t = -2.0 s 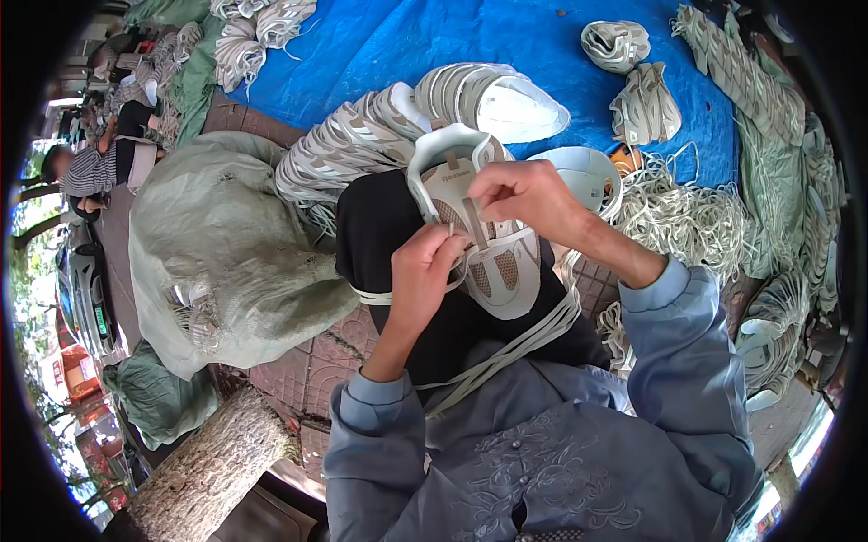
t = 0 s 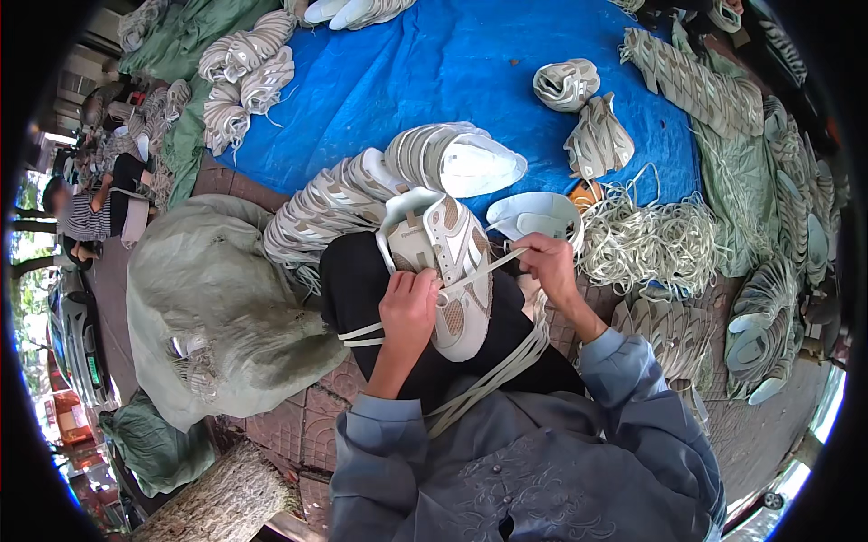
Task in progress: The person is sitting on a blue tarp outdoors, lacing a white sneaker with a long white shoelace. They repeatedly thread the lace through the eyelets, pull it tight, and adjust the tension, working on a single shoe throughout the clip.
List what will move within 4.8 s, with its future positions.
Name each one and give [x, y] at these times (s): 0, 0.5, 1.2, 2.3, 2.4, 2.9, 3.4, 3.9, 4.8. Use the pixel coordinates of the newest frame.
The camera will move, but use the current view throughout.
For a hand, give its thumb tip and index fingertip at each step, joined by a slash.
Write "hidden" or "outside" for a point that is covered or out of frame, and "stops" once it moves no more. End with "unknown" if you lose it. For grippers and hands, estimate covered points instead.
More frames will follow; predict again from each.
long white shoelace: [477, 274] [568, 257] [461, 290] [464, 290] [465, 283] [472, 274] [466, 279] [451, 283] [450, 292]
left hand: [436, 283]/[431, 275] [421, 277]/[420, 272] [368, 260]/[387, 255] [462, 255]/[455, 269] [462, 251]/[455, 266] [472, 247]/[464, 259] [461, 256]/[455, 266] [444, 260]/[453, 267] [454, 276]/[456, 276]
right hand: [520, 255]/[513, 245] [782, 194]/[778, 182] unknown

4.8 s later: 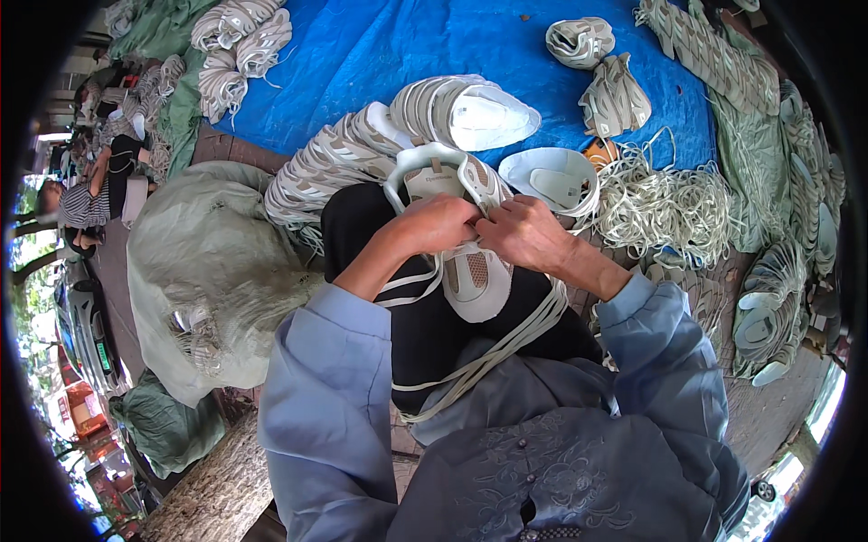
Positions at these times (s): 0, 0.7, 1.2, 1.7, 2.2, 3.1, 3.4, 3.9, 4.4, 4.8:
long white shoelace: [464, 248] [472, 243] [463, 238] [467, 234] [434, 233] [401, 216] [447, 234] [454, 236] stops
left hand: [468, 231]/[470, 230] [463, 227]/[460, 226] [445, 209]/[452, 202] [460, 217]/[467, 210] [317, 125]/[350, 128] [151, 34]/[179, 22] [182, 202]/[188, 207] [440, 287]/[434, 282] [421, 273]/[424, 271] [396, 272]/[403, 267]
right hand: [489, 241]/[495, 232] [485, 238]/[487, 226] [469, 228]/[472, 224] [460, 208]/[459, 206] [462, 216]/[452, 201] [416, 232]/[412, 235] [527, 50]/[514, 54] [556, 52]/[543, 56] [576, 33]/[561, 36] [585, 2]/[570, 4]

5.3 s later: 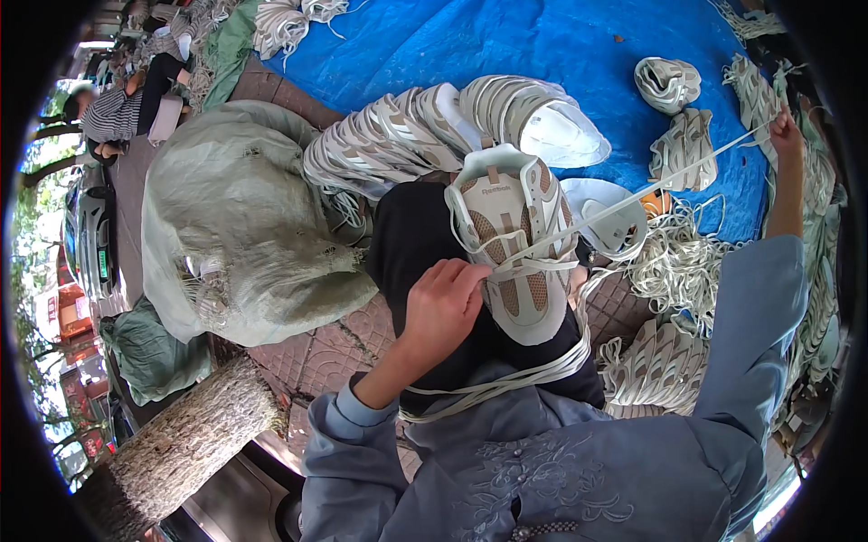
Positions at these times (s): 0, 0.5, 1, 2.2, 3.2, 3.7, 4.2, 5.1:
white and beige sneaker upper: [514, 244] [509, 245] [510, 249] [505, 268] stops
long white shoelace: [519, 260] [515, 263] [515, 260] [495, 263] [501, 284] [519, 227] [478, 339] [495, 277]
left hand: [468, 282]/[480, 268] [478, 240]/[481, 231] [473, 233]/[472, 232] [198, 194]/[199, 195] [108, 238]/[111, 228] [65, 337]/[66, 325] [137, 288]/[142, 276] [473, 272]/[473, 268]
right hand: [771, 96]/[763, 86] [557, 277]/[556, 266] [563, 258]/[564, 256] [557, 261]/[552, 239] unknown

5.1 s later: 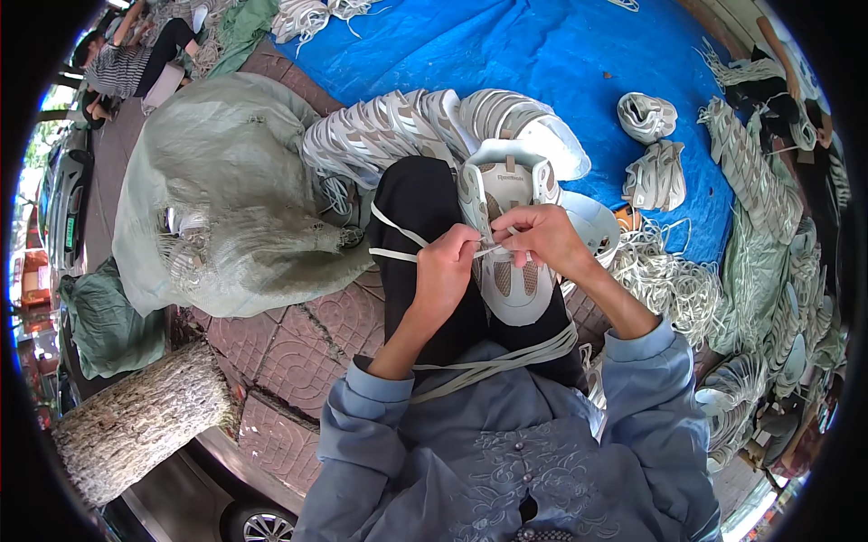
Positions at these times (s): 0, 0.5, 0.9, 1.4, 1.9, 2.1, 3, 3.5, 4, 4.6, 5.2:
long white shoelace: [494, 249] [495, 252] [489, 257] [492, 250] [483, 255] [483, 253] [516, 246] [521, 251] [520, 251] [501, 237] [508, 223]
left hand: [473, 243]/[474, 240] [472, 257]/[479, 247] [471, 244]/[475, 235] [462, 249]/[466, 241] [458, 254]/[458, 250] [458, 253]/[459, 250] [514, 219]/[509, 223] [523, 228]/[515, 231] [521, 234]/[518, 241] [397, 123]/[407, 109] [257, 78]/[252, 81]
right hand: [507, 243]/[497, 230] [505, 248]/[495, 236] [500, 255]/[492, 245] [500, 240]/[494, 235] [487, 242]/[480, 236] [483, 238]/[484, 234] [543, 246]/[537, 243] [538, 247]/[545, 250] [533, 252]/[539, 252] [532, 240]/[530, 212] [620, 108]/[617, 114]

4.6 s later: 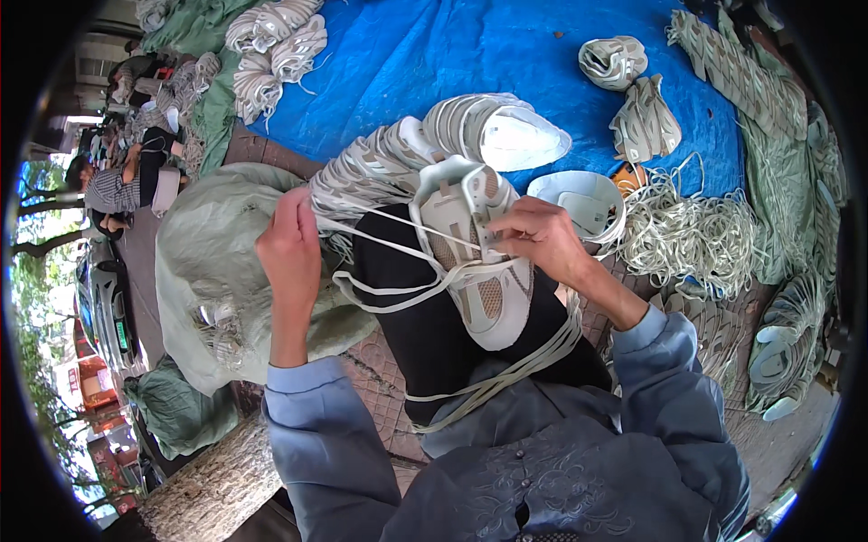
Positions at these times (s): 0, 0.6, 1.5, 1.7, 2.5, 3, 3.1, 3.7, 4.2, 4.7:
white and beige sneaker upper: [476, 252] [489, 237] [484, 243] [481, 247] [481, 248] [481, 244] [480, 243] [483, 240] [479, 245] [478, 244]
long white shoelace: [454, 268] [467, 246] [483, 248] [485, 259] [478, 261] [484, 250] [483, 247] [483, 242] [485, 258] [479, 245]
left hand: [321, 203]/[321, 189] [219, 190]/[217, 193] [478, 270]/[472, 265] [472, 263]/[477, 269] [441, 279]/[442, 281] [444, 269]/[453, 273] [443, 266]/[449, 267] [453, 255]/[450, 249] [455, 237]/[451, 236] [450, 230]/[455, 224]
right hand: [498, 253]/[488, 226] [548, 74]/[550, 81] [498, 236]/[482, 226] [493, 239]/[478, 227] [491, 236]/[478, 229] [574, 160]/[565, 162] [580, 161]/[571, 163] [548, 108]/[543, 105] [524, 266]/[521, 257] [525, 236]/[512, 227]

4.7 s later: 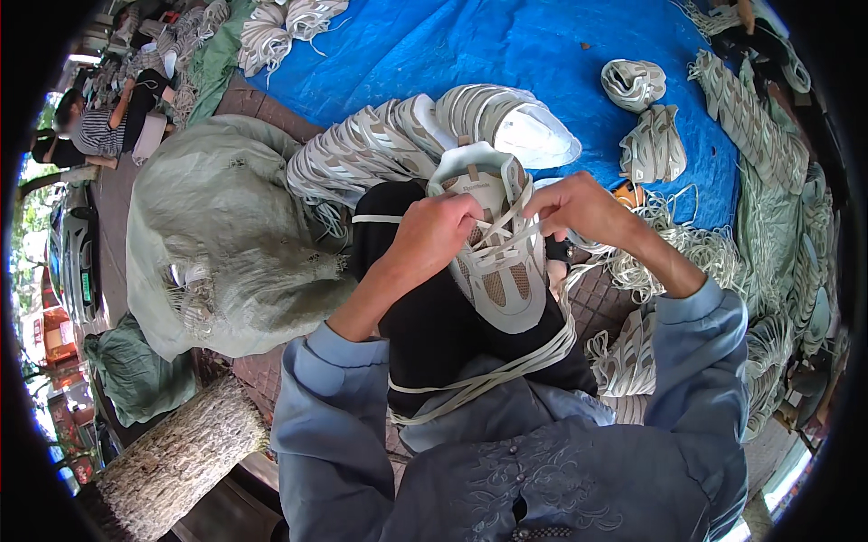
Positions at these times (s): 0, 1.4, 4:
white and beige sneaker upper: [491, 238] [485, 245] [470, 250]
long white shoelace: [495, 240] [478, 252] [474, 263]
left hand: [467, 220]/[473, 214] [294, 235]/[301, 218] [125, 306]/[126, 292]
right hand: [544, 238]/[531, 227] [519, 241]/[512, 224] [712, 106]/[704, 95]

